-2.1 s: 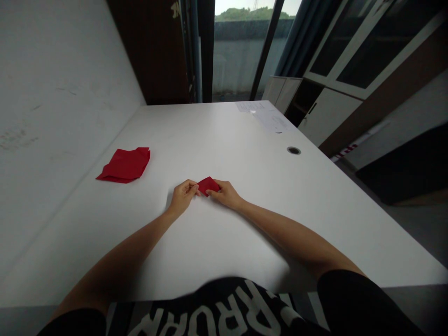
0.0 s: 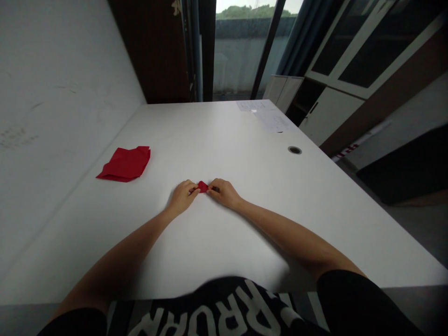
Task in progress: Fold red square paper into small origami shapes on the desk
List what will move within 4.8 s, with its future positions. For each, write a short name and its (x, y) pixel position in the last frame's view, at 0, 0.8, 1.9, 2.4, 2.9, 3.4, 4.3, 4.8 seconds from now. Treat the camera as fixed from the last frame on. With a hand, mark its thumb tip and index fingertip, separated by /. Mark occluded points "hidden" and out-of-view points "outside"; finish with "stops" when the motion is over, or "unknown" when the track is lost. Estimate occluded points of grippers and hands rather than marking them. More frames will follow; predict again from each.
left hand: (199, 189)/(199, 192) (199, 185)/(202, 179) (200, 187)/(201, 187) (198, 183)/(197, 188) (200, 184)/(200, 189) (211, 196)/(206, 186) (203, 189)/(205, 184) (202, 189)/(204, 189)
right hand: (208, 191)/(209, 193) (210, 185)/(207, 182) (208, 188)/(207, 192) (207, 189)/(203, 185) (207, 190)/(203, 186) (212, 191)/(210, 187) (210, 187)/(211, 187) (207, 189)/(207, 190)

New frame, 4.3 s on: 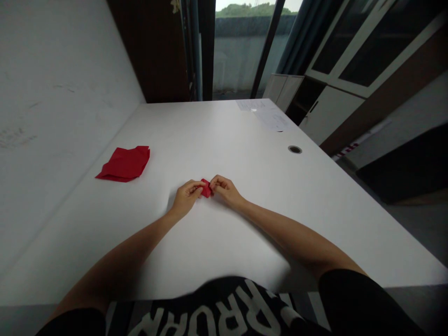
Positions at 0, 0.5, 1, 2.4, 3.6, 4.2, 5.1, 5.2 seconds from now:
left hand: (203, 189)/(205, 184) (202, 189)/(204, 188) (201, 189)/(204, 190) (186, 178)/(185, 179) (191, 179)/(189, 179) (198, 187)/(202, 182) (199, 191)/(199, 192) (199, 190)/(198, 191)
right hand: (210, 187)/(211, 187) (207, 188)/(207, 190) (208, 190)/(208, 192) (217, 178)/(218, 180) (207, 190)/(209, 190) (208, 189)/(211, 191) stops

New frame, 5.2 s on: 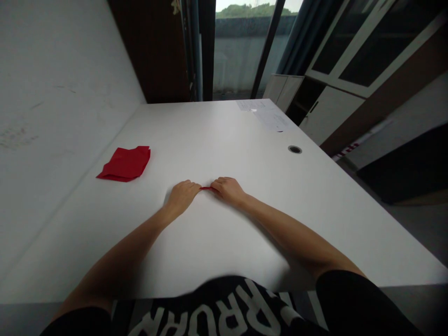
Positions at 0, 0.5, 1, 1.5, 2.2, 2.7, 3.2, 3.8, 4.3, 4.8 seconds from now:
small red origami boat: (206, 188) (206, 191) (207, 185) (226, 162) (264, 153) stops
creased red paper sheet: (126, 161) (126, 161) (126, 161) (126, 161) (130, 163) (148, 160) (204, 174) (200, 171) (200, 176) (200, 184)
left hand: (199, 190)/(198, 191) (202, 194)/(201, 195) (196, 184)/(199, 186) (176, 174)/(177, 175) (136, 172)/(134, 170) (162, 172)/(166, 166) (192, 190)/(199, 186) (189, 181)/(190, 182) (185, 178)/(187, 175) (181, 178)/(180, 176)
right hand: (211, 190)/(214, 191) (207, 193)/(211, 194) (216, 184)/(217, 187) (237, 165)/(236, 170) (273, 157)/(274, 155) (234, 170)/(232, 171) (226, 178)/(221, 165) (220, 177)/(218, 170) (222, 174)/(219, 168) (225, 174)/(225, 177)

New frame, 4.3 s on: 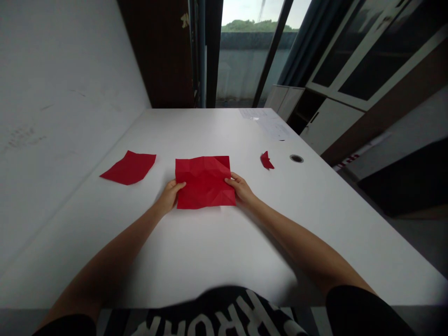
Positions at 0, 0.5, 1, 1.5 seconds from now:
right hand: (225, 180)/(222, 174) (227, 181)/(227, 183) (222, 184)/(222, 176) (224, 182)/(224, 175)

